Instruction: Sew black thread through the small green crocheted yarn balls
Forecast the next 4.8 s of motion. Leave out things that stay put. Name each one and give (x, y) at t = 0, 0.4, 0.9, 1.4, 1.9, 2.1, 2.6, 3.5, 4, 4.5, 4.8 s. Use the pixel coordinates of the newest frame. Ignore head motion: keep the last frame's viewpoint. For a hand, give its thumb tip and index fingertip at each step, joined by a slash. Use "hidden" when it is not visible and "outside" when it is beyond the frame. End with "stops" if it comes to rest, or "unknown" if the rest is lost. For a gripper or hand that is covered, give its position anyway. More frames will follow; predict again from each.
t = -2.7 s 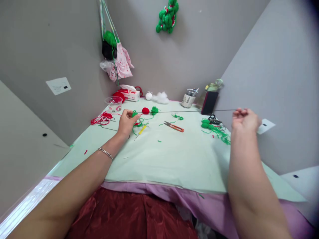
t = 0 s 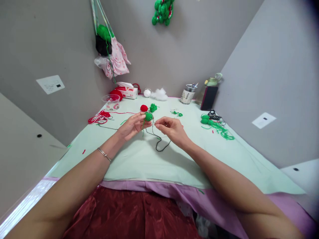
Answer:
small green crocheted ball: (149, 116) (149, 118) (152, 121) (152, 124) (141, 117) (145, 119) (148, 122) (152, 122) (155, 125) (152, 122) (149, 119)
black thread: (159, 141) (159, 141) (159, 141) (159, 142) (196, 110) (180, 128) (157, 122) (168, 159) stops
sewing needle: (154, 123) (154, 122) (155, 123) (155, 124) (253, 99) (218, 94) (159, 120) (157, 122) (158, 126) (157, 122) (152, 143)
left hand: (147, 116)/(148, 116) (147, 117)/(148, 117) (150, 119)/(150, 119) (154, 124)/(150, 123) (144, 120)/(140, 116) (147, 120)/(143, 117) (151, 123)/(146, 120) (152, 122)/(153, 120) (157, 127)/(154, 124) (155, 122)/(152, 120) (151, 120)/(148, 118)
right hand: (155, 125)/(156, 127) (155, 125)/(155, 126) (154, 125)/(157, 125) (157, 124)/(158, 127) (256, 96)/(259, 97) (218, 97)/(220, 95) (160, 121)/(159, 123) (160, 123)/(158, 125) (157, 128)/(159, 129) (158, 121)/(159, 126) (151, 144)/(155, 146)

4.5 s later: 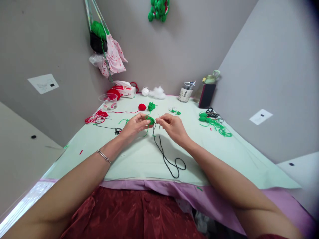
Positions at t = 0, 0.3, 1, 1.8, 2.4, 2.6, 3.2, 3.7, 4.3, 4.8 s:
small green crocheted ball: (150, 121) (147, 118) (148, 119) (144, 116) (147, 117) (148, 118) (151, 122) (151, 122) (150, 119) (149, 118)
sewing needle: (155, 120) (150, 142) (150, 133) (155, 131) (158, 120) (155, 121) (155, 123) (155, 123) (155, 119) (153, 122)
left hand: (152, 121)/(149, 119) (149, 119)/(146, 117) (151, 122)/(147, 116) (142, 115)/(143, 114) (146, 117)/(148, 116) (147, 118)/(148, 117) (154, 124)/(149, 121) (155, 127)/(149, 123) (150, 120)/(152, 115) (148, 118)/(150, 114)
right hand: (156, 119)/(157, 124) (149, 143)/(153, 145) (150, 132)/(151, 136) (153, 129)/(156, 139) (158, 121)/(157, 117) (157, 121)/(158, 123) (157, 124)/(156, 126) (156, 126)/(156, 126) (158, 119)/(157, 120) (155, 124)/(155, 126)

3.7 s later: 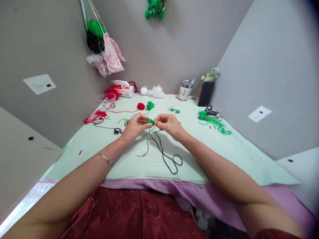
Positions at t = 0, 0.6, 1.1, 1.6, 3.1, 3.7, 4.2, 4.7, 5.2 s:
left hand: (154, 126)/(148, 122) (148, 119)/(150, 114) stops
right hand: (155, 125)/(155, 125) (156, 118)/(155, 119) (154, 122)/(154, 125) (154, 123)/(154, 125) (154, 123)/(153, 124) (154, 122)/(154, 125) (155, 123)/(154, 125) (155, 123)/(155, 125) (159, 120)/(155, 121)

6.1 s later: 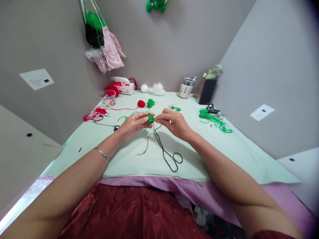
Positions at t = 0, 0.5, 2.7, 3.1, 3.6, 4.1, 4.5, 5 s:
small green crocheted ball: (150, 119) (150, 118) (141, 112) (148, 115) (144, 115) (149, 118) (150, 120) (148, 118)
black thread: (164, 151) (164, 151) hidden (160, 137) (160, 145) (168, 138) (167, 139) (165, 138)
sewing needle: (154, 119) (154, 119) hidden (152, 118) (146, 136) (155, 117) (155, 118) (152, 116)
left hand: (150, 118)/(154, 115) (150, 117)/(153, 115) (141, 110)/(142, 108) (148, 116)/(146, 111) (146, 115)/(145, 111) (152, 120)/(151, 115) (154, 122)/(153, 117) (153, 120)/(150, 115)

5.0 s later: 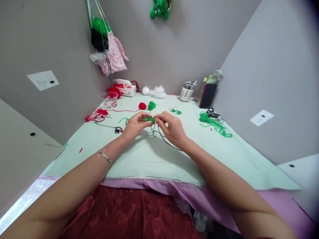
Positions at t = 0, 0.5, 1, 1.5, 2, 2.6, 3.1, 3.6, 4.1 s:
small green crocheted ball: (150, 120) (149, 117) (150, 118) (153, 122) (147, 117) (149, 117) (141, 112) (151, 119) (144, 114)
black thread: (166, 141) (168, 141) (168, 141) (168, 140) (167, 138) (163, 129) (177, 100) (156, 129) (171, 133)
sewing needle: (154, 119) (155, 118) (155, 120) (156, 118) (195, 99) (162, 117) (214, 92) (156, 120) (167, 119)
left hand: (155, 122)/(152, 118) (150, 118)/(148, 114) (152, 120)/(148, 119) (156, 124)/(151, 124) (148, 117)/(143, 117) (150, 119)/(146, 118) (142, 113)/(137, 113) (151, 118)/(147, 118) (144, 113)/(142, 110)
right hand: (157, 120)/(154, 122) (157, 119)/(157, 121) (156, 123)/(156, 125) (156, 121)/(157, 121) (202, 96)/(200, 96) (165, 114)/(165, 113) (212, 88)/(212, 93) (156, 120)/(157, 121) (168, 120)/(170, 126)

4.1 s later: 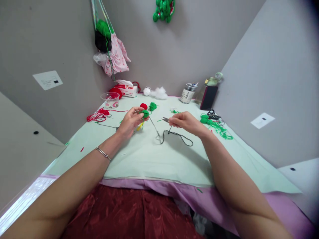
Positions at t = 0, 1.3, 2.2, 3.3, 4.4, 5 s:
small green crocheted ball: (145, 114) (147, 113) (87, 98) (97, 98) (149, 118) (149, 119)
black thread: (172, 134) (158, 136) (169, 109) (189, 114) (161, 134) (161, 135)
sewing needle: (168, 120) (158, 121) (247, 103) (275, 104) (156, 121) (155, 122)
left hand: (146, 114)/(143, 111) (146, 113)/(148, 110) (89, 98)/(87, 98) (106, 98)/(103, 96) (150, 119)/(151, 116) (150, 122)/(151, 115)
right hand: (169, 121)/(170, 127) (161, 119)/(157, 119) (243, 99)/(244, 104) (284, 105)/(284, 102) (159, 122)/(157, 126) (159, 123)/(157, 127)

